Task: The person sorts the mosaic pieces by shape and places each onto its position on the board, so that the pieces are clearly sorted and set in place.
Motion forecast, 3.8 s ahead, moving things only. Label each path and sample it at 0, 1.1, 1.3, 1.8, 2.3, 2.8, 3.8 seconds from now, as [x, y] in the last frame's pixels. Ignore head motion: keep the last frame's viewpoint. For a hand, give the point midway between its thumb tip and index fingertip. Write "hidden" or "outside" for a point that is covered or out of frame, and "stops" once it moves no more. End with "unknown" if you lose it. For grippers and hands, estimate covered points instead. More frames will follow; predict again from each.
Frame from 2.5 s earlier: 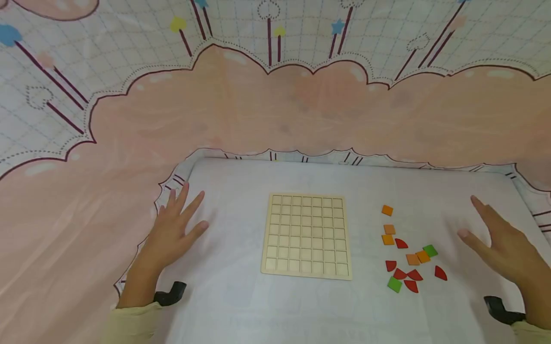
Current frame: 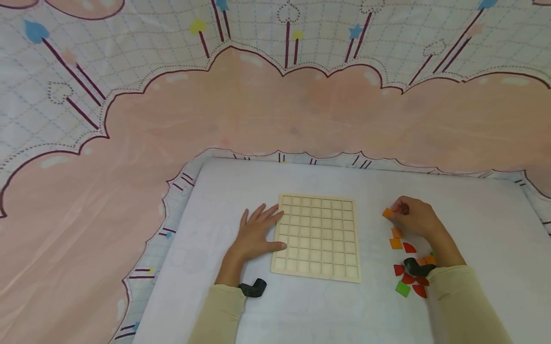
orange square tile: [387, 213] [325, 211] [317, 211] [294, 213] [292, 215] stops
right hand: [384, 214] [321, 209] [313, 209] [290, 209] [288, 211] stops

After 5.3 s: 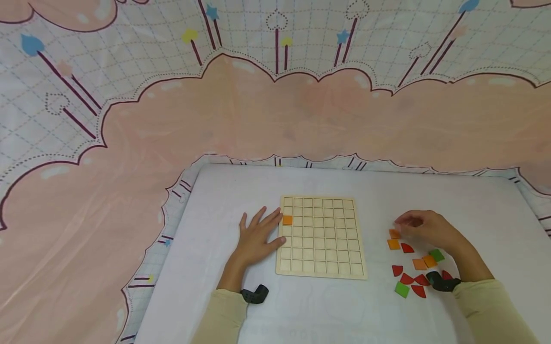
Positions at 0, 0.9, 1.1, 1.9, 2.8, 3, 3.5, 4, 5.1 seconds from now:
pale orange square tile: [394, 234] [395, 236] [394, 236] [394, 231] [360, 224] [349, 222] [325, 218] [302, 215] [298, 220]
right hand: [387, 227] [385, 235] [386, 236] [386, 231] [355, 222] [345, 219] [321, 216] [298, 212] [293, 218]

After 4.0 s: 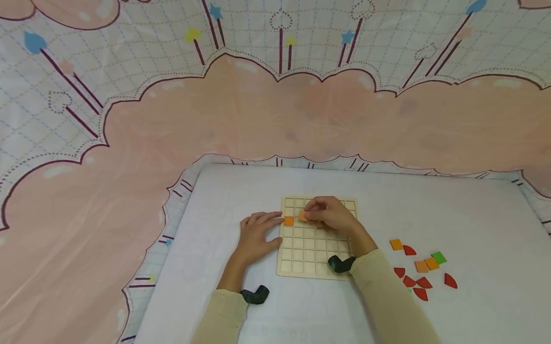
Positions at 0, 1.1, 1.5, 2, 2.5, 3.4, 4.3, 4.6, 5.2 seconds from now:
right hand: [299, 213] [294, 219] [294, 220] [300, 217] [325, 216] [375, 227] [390, 243] stops

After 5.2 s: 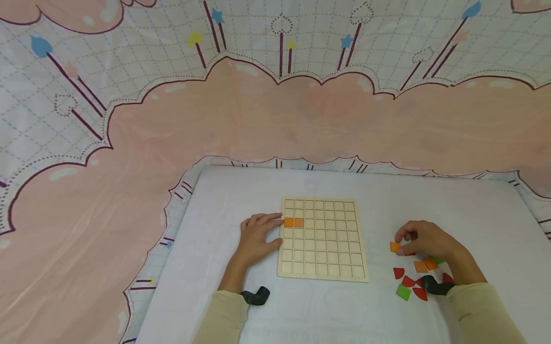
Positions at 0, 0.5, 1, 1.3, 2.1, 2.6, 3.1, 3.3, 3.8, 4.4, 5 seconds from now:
orange square tile: [395, 247] [392, 249] [380, 235] [367, 228] [330, 221] [312, 220] [309, 223] stops
right hand: [389, 247] [388, 249] [373, 234] [360, 226] [326, 219] [308, 217] [305, 221] [305, 221] [306, 223] [309, 223] [343, 226]

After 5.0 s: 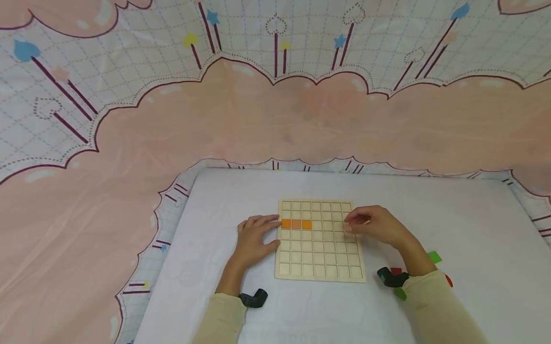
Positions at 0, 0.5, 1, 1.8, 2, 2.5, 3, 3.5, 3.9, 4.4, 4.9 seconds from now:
orange square tile: [428, 263] [428, 263] [428, 263] [418, 251] [418, 251] [415, 231] [381, 229] [351, 223] [335, 220] [317, 222] [317, 225]
right hand: [340, 226] [381, 235] [411, 250] [411, 251] [411, 251] [404, 232] [374, 226] [346, 220] [330, 218] [313, 219] [312, 222]

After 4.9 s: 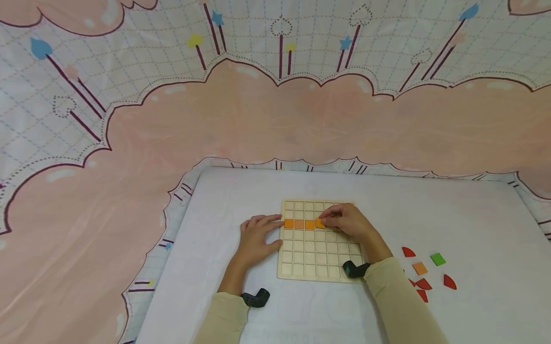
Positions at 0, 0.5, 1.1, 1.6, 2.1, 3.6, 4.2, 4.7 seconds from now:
pale orange square tile: [419, 269] [419, 269] [419, 269] [419, 269] hidden [419, 267] [414, 259] [413, 252]
right hand: [315, 221] [314, 223] [315, 227] [316, 226] [342, 225] [409, 264] [407, 259] [406, 251]

